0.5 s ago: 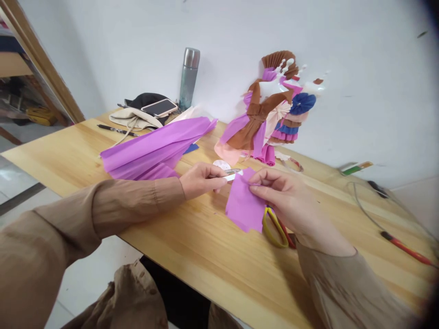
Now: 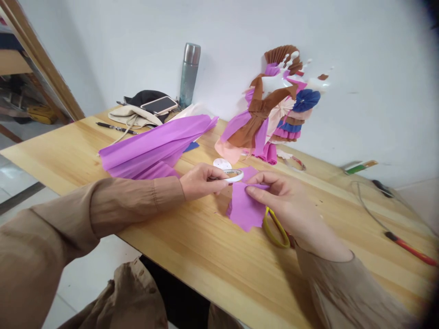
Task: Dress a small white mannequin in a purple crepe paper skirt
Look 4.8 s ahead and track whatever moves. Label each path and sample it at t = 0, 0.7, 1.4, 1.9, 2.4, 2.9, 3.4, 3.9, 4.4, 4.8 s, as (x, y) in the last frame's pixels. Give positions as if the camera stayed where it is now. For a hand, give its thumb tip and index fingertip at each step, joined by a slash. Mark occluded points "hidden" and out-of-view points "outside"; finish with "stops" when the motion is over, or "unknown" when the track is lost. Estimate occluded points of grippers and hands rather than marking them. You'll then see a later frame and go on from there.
small purple crepe paper piece: (247, 205) (244, 207) (243, 208) (239, 209) (233, 208) stops
left hand: (229, 185)/(224, 194) (230, 192)/(232, 194) (228, 192)/(225, 195) (226, 190)/(221, 198) (226, 188)/(220, 196) (227, 190)/(218, 198) (224, 188)/(217, 197) (226, 188)/(216, 197) (232, 192)/(223, 200) (233, 194)/(219, 201)
right hand: (242, 190)/(247, 192) (237, 188)/(246, 196) (236, 188)/(243, 196) (234, 191)/(241, 199) (234, 194)/(234, 200) (235, 193)/(235, 198) (234, 194)/(231, 196) (234, 193)/(233, 198) (230, 191)/(244, 200) (231, 190)/(248, 201)

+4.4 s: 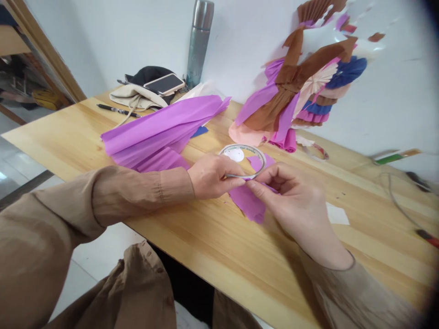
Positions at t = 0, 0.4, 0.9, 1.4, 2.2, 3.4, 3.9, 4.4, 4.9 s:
left hand: (247, 181)/(235, 190) (248, 184)/(230, 191) (249, 177)/(235, 187) (246, 179)/(242, 187) (250, 181)/(245, 188) (248, 180)/(240, 188) (245, 183)/(237, 188) stops
right hand: (244, 181)/(261, 191) (246, 179)/(265, 192) (252, 176)/(259, 184) (252, 181)/(248, 185) (247, 178)/(265, 186) (251, 178)/(264, 187) (252, 178)/(260, 185) (250, 178)/(261, 189) (251, 179)/(258, 185)

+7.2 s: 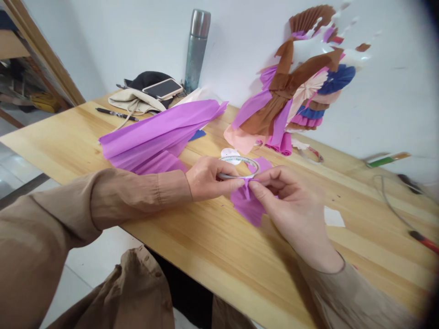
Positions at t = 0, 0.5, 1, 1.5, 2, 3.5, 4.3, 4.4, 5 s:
white tape roll: (239, 167) (239, 165) (239, 164) (240, 164) (241, 164) (249, 173) (244, 176) (244, 175) (241, 165)
small purple crepe paper piece: (248, 199) (247, 200) (248, 197) (245, 200) (248, 199) (244, 206) (226, 202) (226, 201) (241, 201)
left hand: (245, 183)/(235, 191) (248, 182)/(233, 191) (248, 180)/(236, 187) (247, 181)/(236, 188) (248, 180)/(237, 188) (242, 184)/(233, 190) (237, 187)/(232, 191) (236, 185)/(232, 189) (244, 179)/(232, 189)
right hand: (249, 182)/(255, 188) (245, 180)/(257, 187) (252, 179)/(259, 183) (251, 183)/(255, 192) (255, 180)/(255, 186) (268, 174)/(256, 168) (252, 180)/(244, 179) (258, 177)/(247, 175) (244, 186)/(245, 193)

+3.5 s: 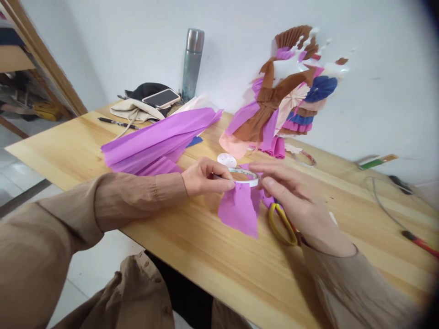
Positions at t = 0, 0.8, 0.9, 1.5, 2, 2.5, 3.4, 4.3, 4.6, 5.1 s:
white tape roll: (242, 177) (238, 181) (238, 180) (235, 170) (234, 170) (233, 169) (233, 171) (232, 172) (238, 176) (231, 173)
small purple crepe paper piece: (239, 208) (222, 205) (222, 205) (236, 204) (235, 205) (237, 205) (234, 204) (231, 201) (231, 203) (222, 198)
left hand: (236, 188)/(228, 194) (232, 191)/(227, 195) (231, 189)/(227, 193) (237, 183)/(228, 193) (237, 183)/(227, 194) (237, 185)/(226, 195) (237, 184)/(229, 195) (229, 176)/(227, 192) (233, 170)/(237, 190) (231, 168)/(227, 184)
right hand: (260, 178)/(248, 173) (245, 184)/(238, 183) (250, 182)/(241, 179) (238, 189)/(239, 196) (239, 189)/(239, 192) (241, 190)/(240, 198) (247, 194)/(238, 191) (260, 182)/(240, 170) (257, 185)/(242, 182) (248, 179)/(234, 173)

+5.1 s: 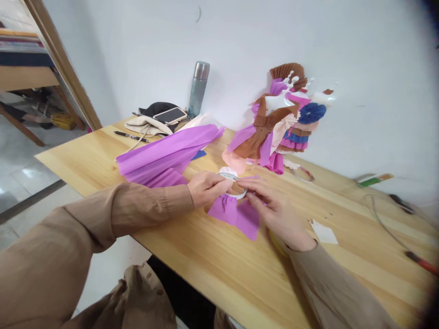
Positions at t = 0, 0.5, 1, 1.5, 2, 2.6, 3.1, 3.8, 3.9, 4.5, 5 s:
white tape roll: (233, 186) (235, 192) (244, 181) (247, 179) (243, 182) (244, 187) (250, 185) (258, 181) (259, 181) (262, 183) (263, 184)
small purple crepe paper piece: (224, 208) (222, 211) (222, 193) (222, 192) (224, 192) (221, 199) (227, 199) (235, 201) (234, 201) (239, 205) (241, 208)
scissors with red and yellow handles: (277, 241) (277, 241) (277, 241) (277, 241) (277, 241) (277, 241) (277, 241) (282, 224) (280, 224) (294, 235) (282, 235)
left hand: (233, 181)/(229, 195) (232, 177)/(232, 197) (226, 173)/(232, 174) (228, 176)/(229, 176) (231, 184)/(224, 184) (231, 189)/(224, 187) (233, 185)/(223, 183) (234, 185)/(225, 186) (235, 184)/(225, 185) (238, 188)/(229, 187) (240, 192)/(230, 191)
right hand: (249, 192)/(236, 186) (250, 197)/(238, 197) (261, 193)/(244, 192) (261, 194)/(246, 195) (258, 192)/(244, 194) (257, 194)/(244, 190) (271, 188)/(270, 190) (277, 224)/(280, 221) (276, 223)/(280, 219) (317, 257)/(277, 223) (288, 239)/(269, 243)

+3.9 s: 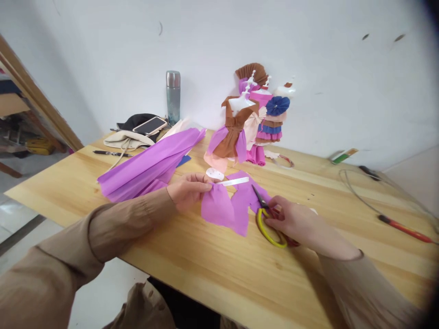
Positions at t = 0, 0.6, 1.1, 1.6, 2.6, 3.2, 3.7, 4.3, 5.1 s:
white tape roll: (237, 181) (239, 183) (240, 183) (240, 186) (229, 179) (235, 188) (243, 205) (266, 195) (263, 188)
small purple crepe paper piece: (217, 205) (222, 208) (224, 210) (225, 213) (220, 206) (218, 219) (218, 234) (219, 213) (224, 157)
scissors with red and yellow handles: (269, 216) (276, 227) (267, 229) (261, 229) (253, 233) (244, 245) (241, 239) stops
left hand: (215, 188)/(209, 190) (218, 191)/(212, 192) (220, 195)/(213, 195) (221, 199)/(215, 200) (219, 193)/(212, 194) (221, 206)/(213, 204) (222, 218)/(215, 219) (216, 198)/(210, 198) (229, 144)/(224, 144)
right hand: (266, 216)/(269, 211) (295, 245)/(261, 217) (270, 233)/(257, 238) (258, 231)/(246, 234) (237, 232)/(245, 238) (252, 236)/(240, 220) (264, 214)/(249, 212) (279, 205)/(266, 199) (240, 137)/(248, 141)

